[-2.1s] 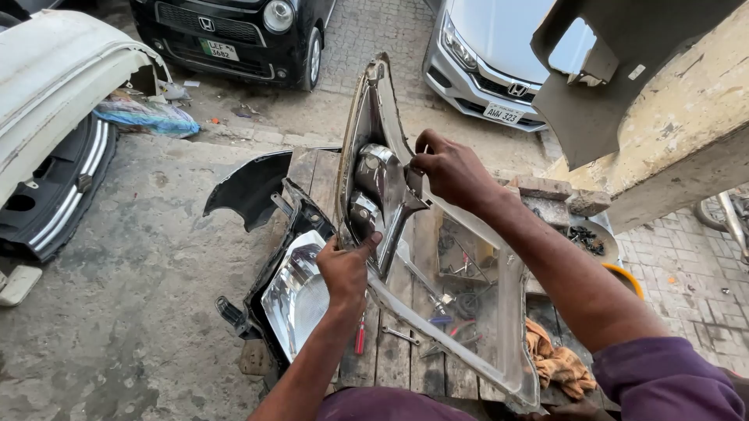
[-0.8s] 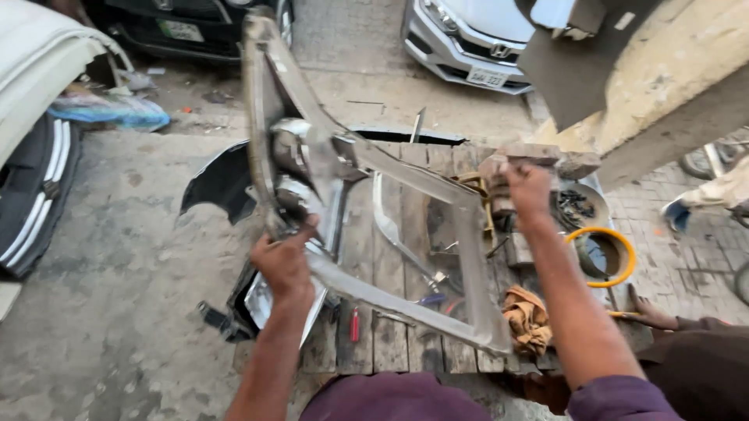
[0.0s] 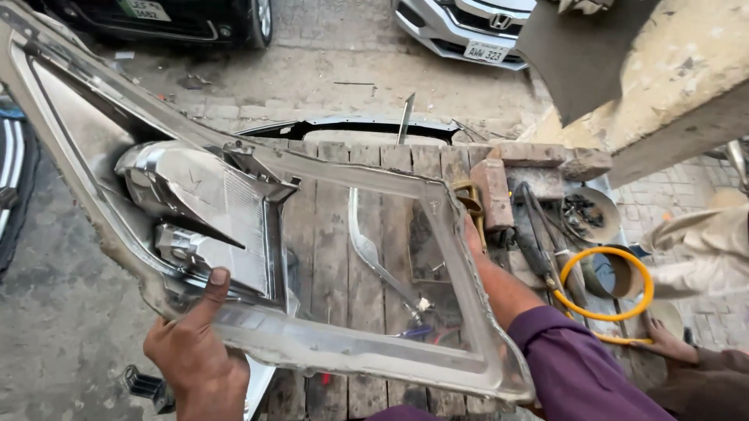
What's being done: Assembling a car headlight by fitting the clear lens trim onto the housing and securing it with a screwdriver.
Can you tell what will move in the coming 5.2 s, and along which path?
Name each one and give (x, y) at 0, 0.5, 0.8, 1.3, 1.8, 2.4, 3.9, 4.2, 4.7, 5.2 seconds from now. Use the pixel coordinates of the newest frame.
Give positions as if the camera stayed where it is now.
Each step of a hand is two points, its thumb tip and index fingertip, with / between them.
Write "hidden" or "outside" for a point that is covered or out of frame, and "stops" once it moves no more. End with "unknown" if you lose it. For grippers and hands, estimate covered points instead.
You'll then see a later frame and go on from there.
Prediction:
clear headlight lens with chrome trim: (275, 234) (285, 214) (326, 216) (358, 242) (375, 308) (379, 319) (364, 295) (366, 294) (362, 296) (348, 297)
left hand: (223, 268)/(187, 324) (235, 239)/(214, 250) (256, 212)/(237, 228) (314, 234)/(292, 239) (330, 303)/(309, 299) (330, 314)/(287, 291) (327, 284)/(306, 271) (333, 282)/(311, 269) (323, 285)/(303, 270) (316, 277)/(296, 268)
right hand: (455, 218)/(454, 210) (482, 208)/(490, 206) (484, 189)/(495, 182) (454, 213)/(465, 198) (383, 170)/(395, 136) (347, 113)/(344, 98) (366, 42)/(360, 25) (365, 41)/(365, 26) (362, 38)/(365, 36) (353, 45)/(353, 43)

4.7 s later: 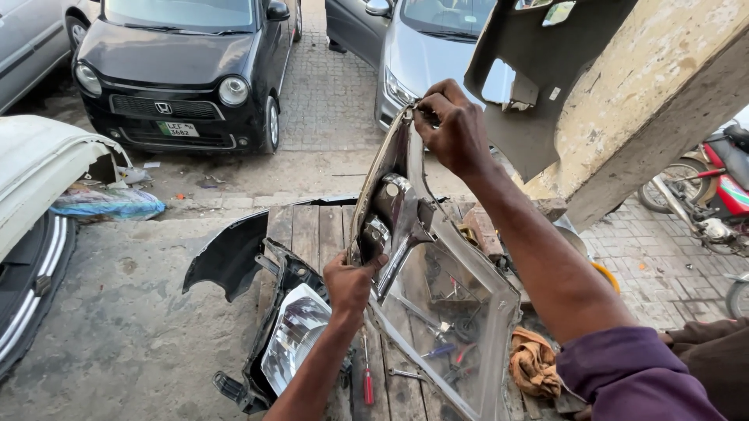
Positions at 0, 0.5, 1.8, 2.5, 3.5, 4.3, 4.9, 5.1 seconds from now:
clear headlight lens with chrome trim: (418, 271) (410, 270) (358, 231) (361, 211) (363, 217) (389, 254) stops
red-handled screwdriver: (367, 374) (367, 374) (367, 374) (367, 374) (532, 301) (421, 169) (419, 173) (423, 165)
left hand: (392, 264)/(374, 260) (388, 256)/(371, 256) (313, 225)/(301, 232) (327, 206)/(305, 203) (329, 210)/(311, 208) (353, 248)/(337, 250) (351, 251)/(335, 251) (353, 254)/(336, 253)
right hand: (416, 113)/(419, 112) (412, 117)/(413, 116) (483, 299)/(492, 305) (448, 306)/(446, 306) (521, 294)/(520, 309) (416, 171)/(417, 150) (414, 175)/(414, 154) (415, 167)/(418, 138)

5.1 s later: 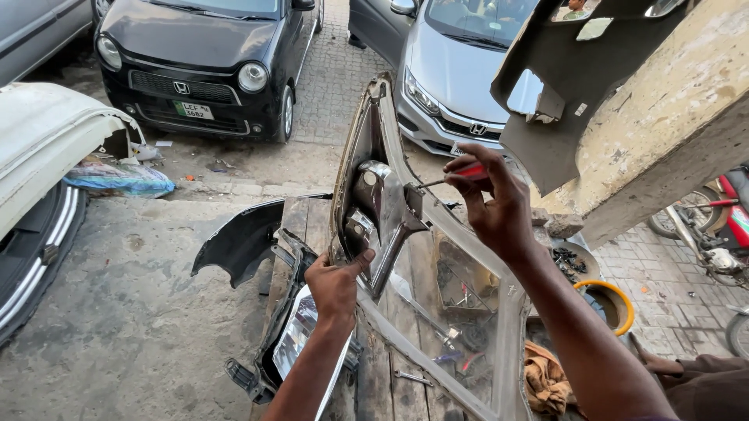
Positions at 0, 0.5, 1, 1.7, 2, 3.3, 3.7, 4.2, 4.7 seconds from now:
clear headlight lens with chrome trim: (412, 263) (415, 268) (414, 267) (420, 269) (421, 270) stops
red-handled screwdriver: (461, 174) (451, 151) (447, 150) (447, 145) (443, 146) (445, 146) (451, 149) (448, 156) (458, 154)
left hand: (374, 257)/(355, 253) (379, 255)/(347, 263) (376, 253)/(355, 265) (378, 252)/(356, 266) (377, 255)/(354, 270) (379, 256)/(361, 266) stops
right hand: (451, 176)/(459, 147) (435, 158)/(452, 111) (443, 159)/(441, 101) (434, 146)/(429, 100) (434, 151)/(434, 99) (433, 148)/(437, 105) (437, 154)/(437, 105) (436, 157)/(435, 120) (438, 155)/(449, 112)

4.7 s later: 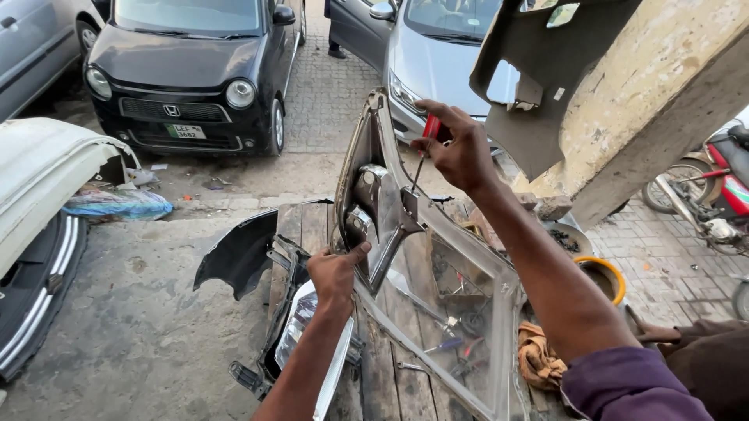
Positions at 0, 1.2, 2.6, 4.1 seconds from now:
clear headlight lens with chrome trim: (413, 261) (419, 271) (395, 266) (396, 274)
red-handled screwdriver: (428, 139) hidden (462, 181) (420, 191)
left hand: (369, 247)/(351, 257) (385, 248)/(367, 242) (367, 190)/(364, 170) (368, 199)/(365, 179)
right hand: (412, 143)/(417, 101) (425, 242)/(427, 227) (445, 184)/(465, 165) (423, 190)/(417, 199)

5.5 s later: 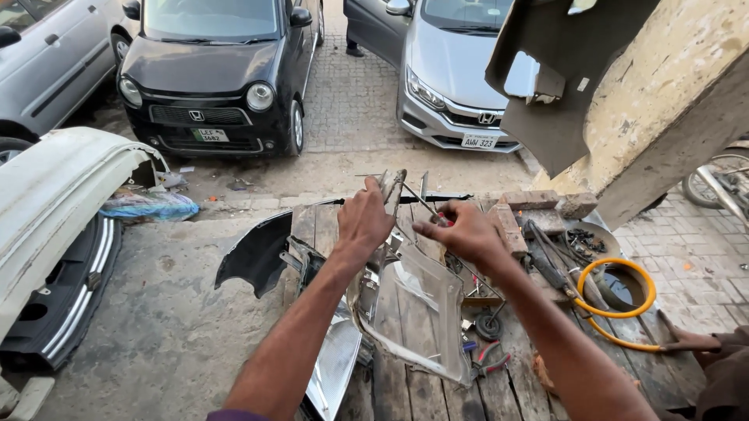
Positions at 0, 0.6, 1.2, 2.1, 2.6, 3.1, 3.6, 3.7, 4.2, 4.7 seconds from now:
clear headlight lens with chrome trim: (404, 292) (404, 297) (404, 294) (411, 299) (408, 306) (406, 302) (403, 300) (409, 293) (408, 260) (411, 264)
red-handled screwdriver: (435, 215) (441, 213) (437, 212) (434, 208) (430, 210) (426, 211) (428, 212) (431, 215) (449, 233) (436, 238)
left hand: (381, 216)/(377, 199) (379, 220)/(377, 202) (378, 220)/(377, 201) (380, 222)/(380, 200) (375, 226)/(373, 208) (372, 225)/(370, 205) (371, 225)/(371, 204) (371, 223)/(369, 201) (357, 211)/(357, 181) (364, 260)/(355, 218)
right hand: (411, 232)/(431, 223) (426, 218)/(447, 214) (441, 199)/(438, 227) (433, 207)/(435, 219) (432, 203)/(434, 221) (427, 208)/(426, 214) (424, 212)/(425, 222) (433, 204)/(433, 220) (435, 237)/(446, 224) (427, 214)/(427, 221)

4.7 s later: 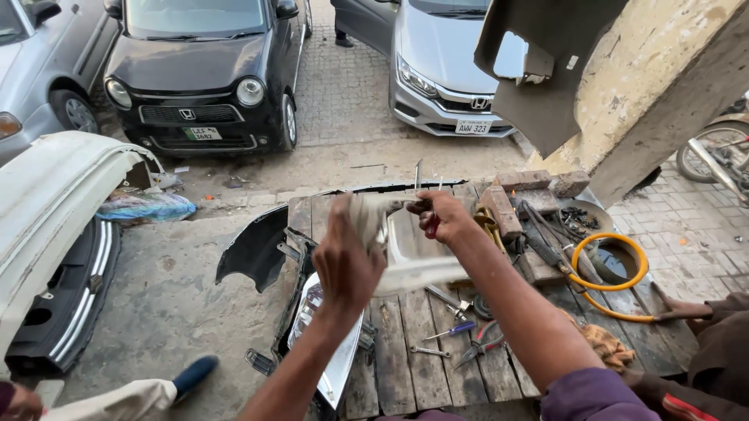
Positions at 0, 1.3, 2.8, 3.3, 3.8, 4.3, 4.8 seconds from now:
clear headlight lens with chrome trim: (404, 243) (401, 230) (399, 218) (394, 212) (390, 211) (396, 214) (397, 212)
red-handled screwdriver: (428, 219) (409, 222) (377, 247) (372, 245) (377, 244) (385, 232) (385, 233)
left hand: (357, 240)/(346, 198) (381, 252)/(382, 253) (376, 244)/(356, 219) (375, 241)/(353, 216) (377, 240)/(348, 213) (377, 239)/(350, 214) (382, 245)/(356, 216)
right hand: (419, 195)/(419, 202) (407, 234)/(400, 223) (403, 248)/(392, 248) (404, 251)/(399, 257) (412, 256)/(408, 252) (420, 253)/(411, 242) (414, 247)/(411, 245)

